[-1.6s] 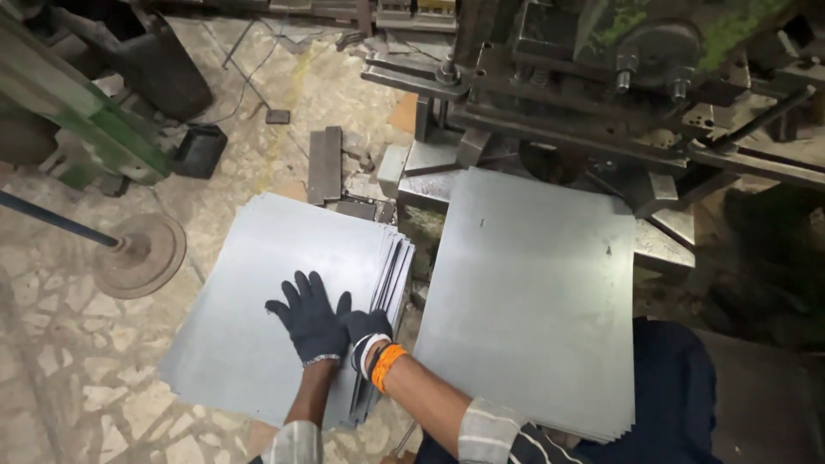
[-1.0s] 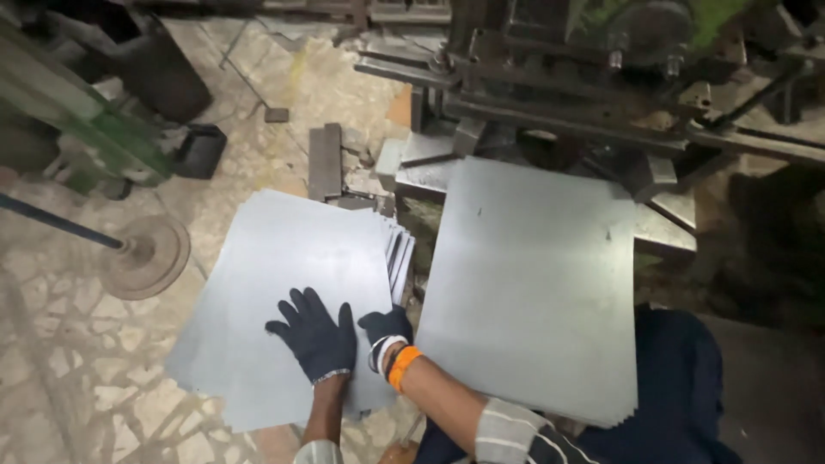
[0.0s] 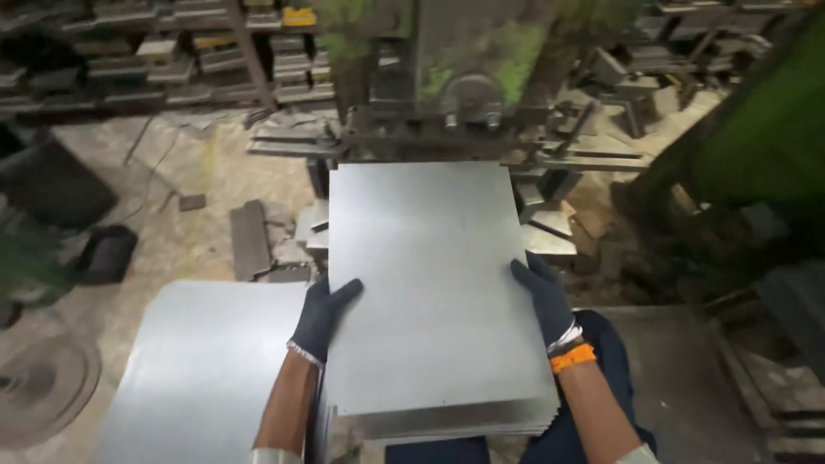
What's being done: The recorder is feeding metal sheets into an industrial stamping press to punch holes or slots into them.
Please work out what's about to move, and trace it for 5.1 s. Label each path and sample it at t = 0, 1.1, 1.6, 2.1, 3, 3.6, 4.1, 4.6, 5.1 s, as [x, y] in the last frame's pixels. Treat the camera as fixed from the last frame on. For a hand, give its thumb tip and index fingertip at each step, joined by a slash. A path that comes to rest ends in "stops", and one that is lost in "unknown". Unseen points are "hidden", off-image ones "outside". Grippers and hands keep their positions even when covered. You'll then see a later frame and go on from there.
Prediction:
grey metal sheet: [432, 284] [466, 203] [457, 202] [457, 208] [453, 338] stops
grey metal sheet: [206, 380] [206, 380] [206, 380] [206, 380] [206, 380] [219, 382] [233, 366] [431, 264] [451, 211]
left hand: [365, 286]/[353, 278] [411, 179]/[392, 184] [400, 178]/[376, 183] [406, 177]/[377, 180] [362, 281]/[346, 262] [140, 298]/[103, 279] [219, 343]/[195, 323] [348, 263]/[345, 265] [392, 190]/[380, 188]
right hand: [510, 265]/[522, 253] [533, 175]/[539, 169] [525, 173]/[529, 167] [526, 176]/[530, 169] [528, 268]/[531, 255] [298, 336]/[315, 335] [287, 354]/[294, 342] [517, 249]/[529, 239] [521, 191]/[530, 178]

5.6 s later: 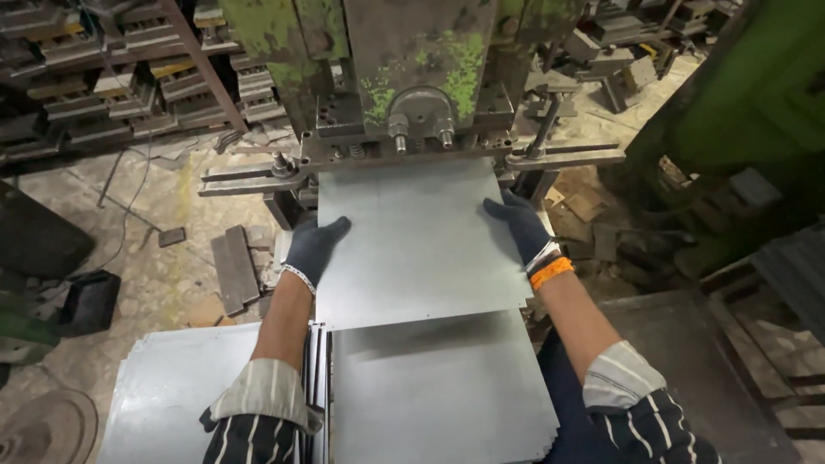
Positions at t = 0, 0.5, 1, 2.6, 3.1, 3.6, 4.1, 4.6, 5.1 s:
grey metal sheet: [415, 232] [417, 235] [417, 242] [431, 396] stops
grey metal sheet: [183, 400] [183, 400] [183, 400] [205, 451] [237, 399] [419, 287] [417, 237] stops
left hand: [351, 223]/[338, 223] [358, 218]/[340, 222] [354, 221]/[335, 223] [229, 424]/[185, 418] [159, 411]/[126, 407] [342, 300]/[328, 286] [348, 230]/[334, 230] [351, 222]/[336, 225] [345, 224]/[329, 227]
right hand: [486, 204]/[498, 189] [480, 202]/[489, 189] [479, 206]/[488, 191] [289, 415]/[298, 423] [292, 351]/[294, 340] [481, 269]/[499, 239] [476, 203]/[483, 192] [477, 200]/[485, 188] [472, 204]/[478, 195]

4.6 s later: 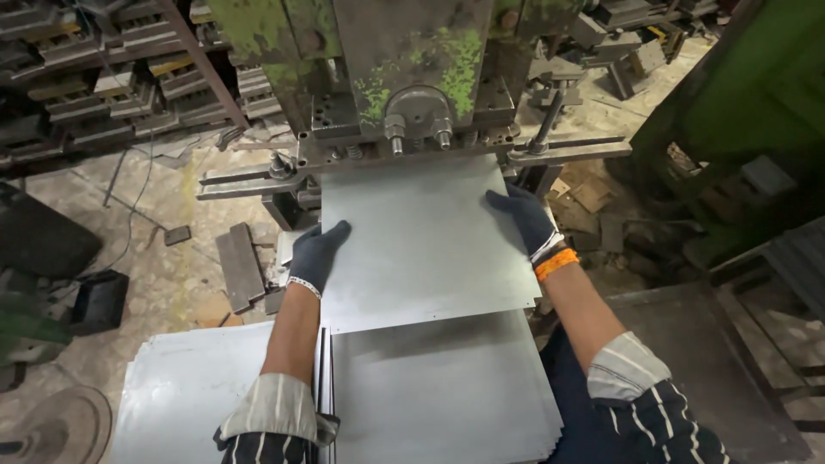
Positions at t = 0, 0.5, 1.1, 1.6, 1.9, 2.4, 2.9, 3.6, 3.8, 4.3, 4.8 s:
grey metal sheet: [423, 237] [418, 235] [413, 243] [423, 364] [414, 351] stops
grey metal sheet: [193, 402] [193, 402] [193, 402] [193, 402] [193, 402] [189, 460] [178, 460] [224, 432] [292, 385] [426, 274] [418, 232]
left hand: [351, 224]/[336, 227] [345, 226]/[328, 229] [348, 233]/[334, 235] [332, 387]/[317, 353] [262, 376]/[261, 365] [104, 391]/[65, 380] [217, 434]/[176, 436] [159, 435]/[131, 425] [202, 414]/[186, 405] [351, 280]/[336, 264] [347, 221]/[332, 222]
right hand: [481, 198]/[488, 185] [476, 202]/[481, 193] [471, 211]/[478, 196] [492, 338]/[494, 307] [475, 310]/[480, 290] [262, 398]/[271, 378] outside/[269, 461] [250, 393]/[267, 373] [351, 334]/[364, 315] [494, 253]/[503, 230] [484, 192]/[489, 182]

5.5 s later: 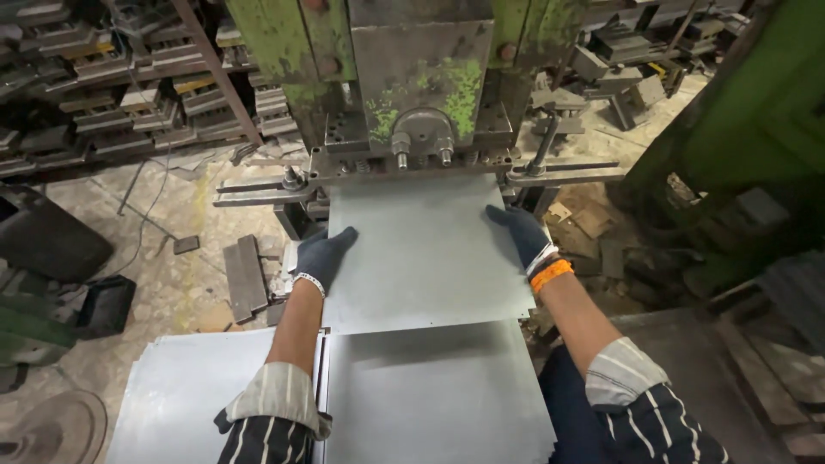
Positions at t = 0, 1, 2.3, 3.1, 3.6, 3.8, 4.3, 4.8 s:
grey metal sheet: [423, 247] [422, 312] [422, 385] stops
grey metal sheet: [191, 402] [191, 402] [186, 436] [223, 391] [389, 301] [407, 271] [405, 237] [406, 236]
left hand: [355, 232]/[339, 234] [361, 309]/[335, 296] [140, 359]/[99, 346] [183, 345]/[158, 332] [330, 299]/[317, 286] [342, 266]/[332, 258] [353, 222]/[330, 226] [353, 223]/[333, 226]
right hand: [485, 212]/[492, 209] [491, 289]/[503, 265] [281, 407]/[277, 391] [276, 332]/[293, 329] [475, 266]/[487, 252] [476, 247]/[488, 227] [470, 209]/[480, 195] [473, 209]/[482, 198]

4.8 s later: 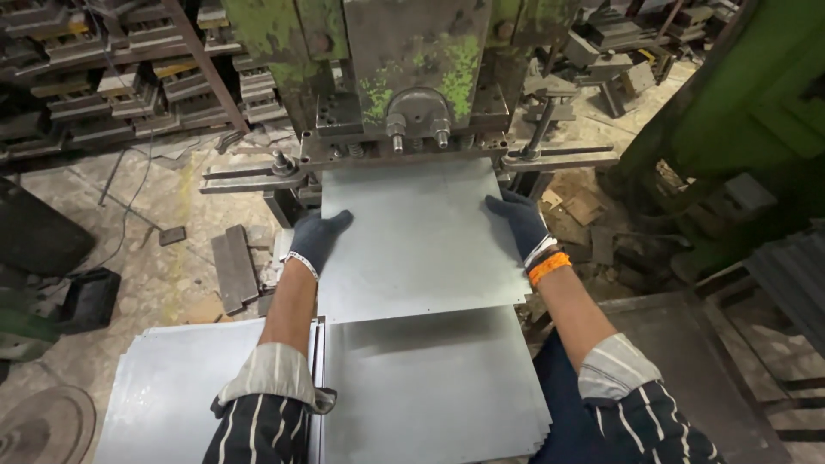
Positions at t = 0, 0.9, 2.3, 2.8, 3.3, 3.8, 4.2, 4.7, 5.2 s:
grey metal sheet: [418, 232] [410, 243] [438, 380] stops
grey metal sheet: [181, 400] [181, 400] [173, 463] [183, 447] [261, 398] [415, 285] [422, 239] [416, 234] [420, 232]
left hand: [358, 217]/[336, 220] [357, 223]/[330, 231] [69, 407]/[46, 393] [209, 423]/[165, 419] [177, 421]/[182, 404] [345, 284]/[329, 266] [360, 220]/[344, 223] [348, 209]/[332, 212] [355, 206]/[337, 213]
right hand: [485, 203]/[492, 190] [479, 208]/[486, 198] [233, 412]/[244, 392] [272, 423]/[284, 429] [343, 355]/[346, 336] [490, 265]/[503, 240] [481, 208]/[493, 191] [482, 200]/[490, 187] [478, 200]/[488, 189]

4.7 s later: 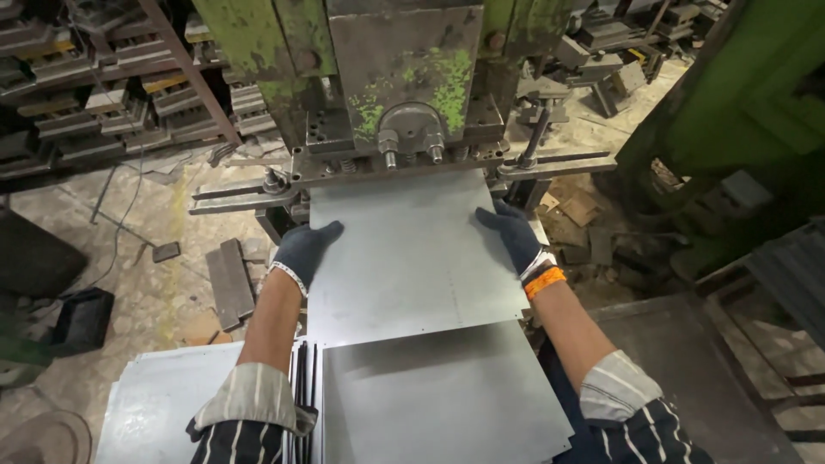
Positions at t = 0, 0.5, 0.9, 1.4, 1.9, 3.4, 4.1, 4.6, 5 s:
grey metal sheet: [410, 250] [414, 248] [410, 249] [403, 252] [431, 397] [419, 365] [434, 375] [436, 367] [429, 377]
stack of punched metal sheets: [441, 401] [441, 401] [441, 401] [441, 401] [441, 401] [414, 381] [440, 391] [439, 381] [428, 391]
left hand: [340, 226]/[324, 229] [347, 223]/[329, 230] [347, 225]/[327, 232] [339, 231]/[328, 240] [354, 388]/[347, 370] [365, 341]/[322, 311] [389, 361]/[331, 319] [388, 362]/[337, 318] [383, 369]/[337, 320]
right hand: [476, 213]/[485, 198] [472, 214]/[482, 201] [476, 213]/[481, 208] [472, 214]/[479, 198] [508, 352]/[518, 319] [473, 341]/[501, 307] [483, 347]/[511, 323] [487, 290]/[505, 280] [485, 296]/[511, 289]

